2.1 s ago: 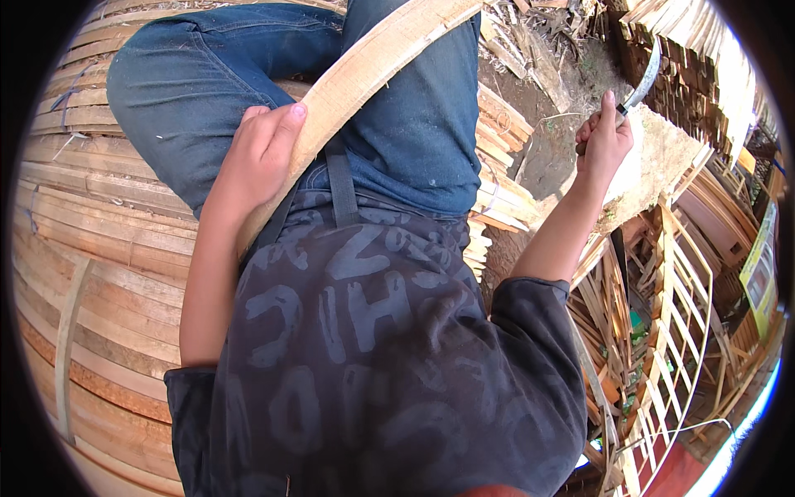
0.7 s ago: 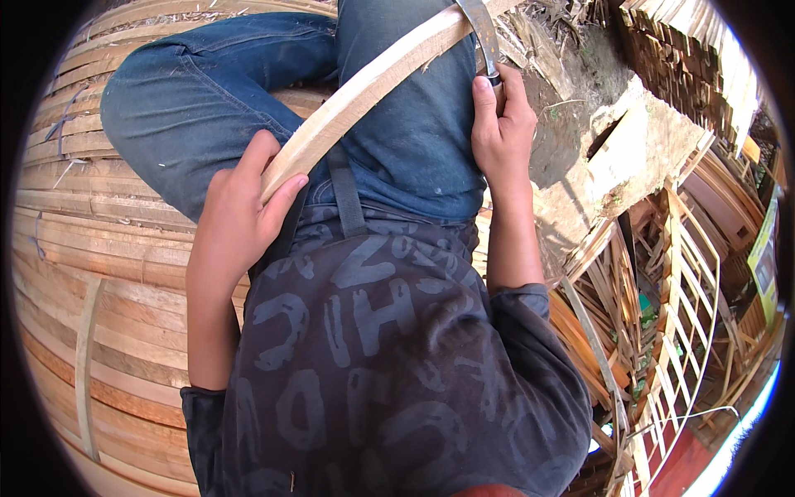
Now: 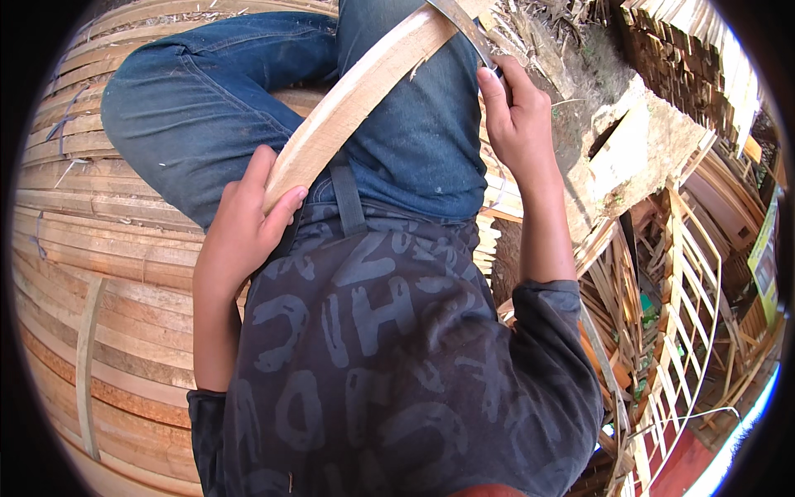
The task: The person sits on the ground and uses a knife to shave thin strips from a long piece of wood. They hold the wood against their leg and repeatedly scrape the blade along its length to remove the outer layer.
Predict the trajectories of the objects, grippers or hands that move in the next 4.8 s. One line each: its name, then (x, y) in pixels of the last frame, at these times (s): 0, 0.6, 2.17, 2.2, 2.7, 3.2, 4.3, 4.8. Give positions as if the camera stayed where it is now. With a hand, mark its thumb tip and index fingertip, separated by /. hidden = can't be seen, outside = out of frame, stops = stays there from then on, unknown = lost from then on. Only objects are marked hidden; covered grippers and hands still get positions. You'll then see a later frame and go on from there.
long wooden slat: (383, 68) (383, 67) (385, 68) (384, 72) (400, 67) (396, 68) (377, 63) (377, 60)
curved knife: (477, 40) (485, 22) (574, 22) (562, 24) (458, 32) (640, 60) (569, 40) (577, 9)
left hand: (302, 185)/(281, 180) (309, 192)/(294, 186) (305, 197)/(285, 195) (308, 194)/(288, 191) (309, 190)/(303, 170) (301, 203)/(293, 185) (307, 190)/(296, 171) (299, 192)/(289, 179)
right hand: (480, 70)/(486, 68) (490, 48)/(505, 48) (569, 48)/(574, 64) (551, 51)/(560, 65) (470, 72)/(499, 88) (621, 73)/(618, 100) (562, 71)/(567, 95) (571, 29)/(577, 45)

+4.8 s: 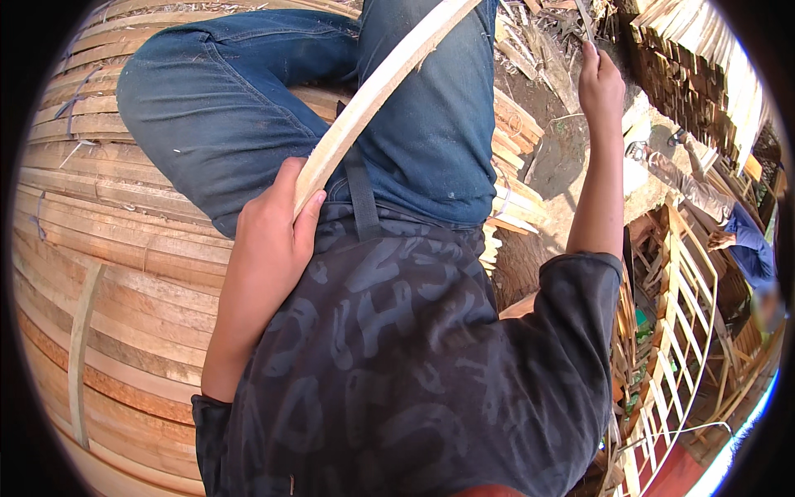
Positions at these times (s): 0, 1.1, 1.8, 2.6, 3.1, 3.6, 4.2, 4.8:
long wooden slat: (397, 66) (367, 74) (371, 61) (384, 44) (382, 47) (388, 49) (385, 49) (393, 53)
curved knife: (588, 25) (596, 66) (468, 34) (473, 30) hidden hidden (471, 42) (519, 18)
left hand: (315, 190)/(305, 176) (311, 184)/(302, 169) (321, 152)/(312, 141) (325, 151)/(322, 136) (326, 150)/(325, 136) (325, 159)/(323, 148) (372, 113)/(367, 94) (371, 110)/(366, 91)
right hand: (581, 45)/(586, 60) (582, 86)/(581, 93) (477, 62)/(486, 47) (485, 50)/(496, 42) (525, 3)/(536, 4) (561, 9)/(571, 10) (482, 72)/(487, 70) (524, 30)/(539, 27)

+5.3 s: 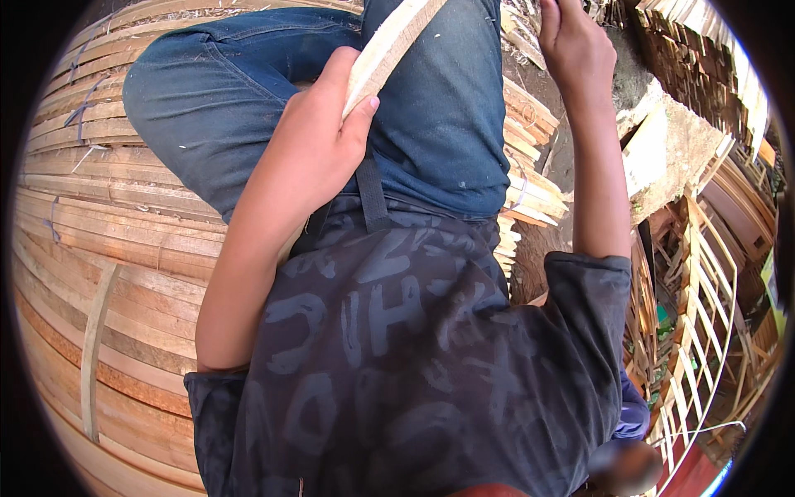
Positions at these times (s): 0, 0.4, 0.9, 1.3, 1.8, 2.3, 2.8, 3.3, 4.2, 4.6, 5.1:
long wooden slat: (395, 40) (381, 43) (364, 51) (370, 52) (400, 11) outside (498, 12) outside outside outside outside
curved knife: (559, 24) (576, 36) (550, 22) (501, 20) (440, 23) outside (433, 65) (505, 10) outside outside (521, 20)
left hand: (374, 97)/(363, 78) (362, 108)/(361, 80) (291, 153)/(284, 110) (276, 217)/(252, 191) (276, 183)/(261, 175) (302, 156)/(302, 130) (314, 174)/(326, 163) (311, 158)/(314, 151) (327, 130)/(300, 113) (350, 123)/(314, 104) (362, 134)/(322, 109)
right hand: (555, 14)/(566, 19) (578, 57)/(571, 65) (542, 53)/(528, 65) (495, 52)/(498, 49) (459, 71)/(470, 64) (472, 55)/(495, 55) (494, 112)/(520, 112) (549, 61)/(560, 60) (518, 25)/(529, 30) (525, 1)/(544, 4) (548, 54)/(558, 54)

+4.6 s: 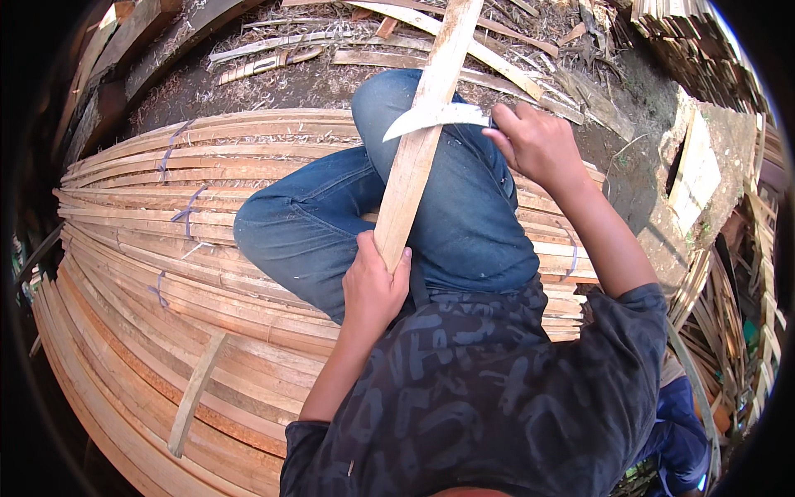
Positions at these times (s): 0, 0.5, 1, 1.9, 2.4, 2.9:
long wooden slat: (436, 89) (444, 115) (445, 121) (436, 124) (387, 138) (304, 208)
curved knife: (455, 114) (506, 134) (625, 57) (689, 71) (383, 188) (308, 246)
left hand: (403, 252)/(377, 241) (414, 257)/(385, 241) (413, 255)/(384, 239) (416, 246)/(386, 233) (378, 275)/(356, 260) (357, 308)/(335, 302)
right hand: (503, 117)/(521, 108) (532, 160)/(543, 153) (626, 83)/(635, 93) (683, 98)/(685, 107) (416, 206)/(429, 190) (335, 247)/(344, 230)

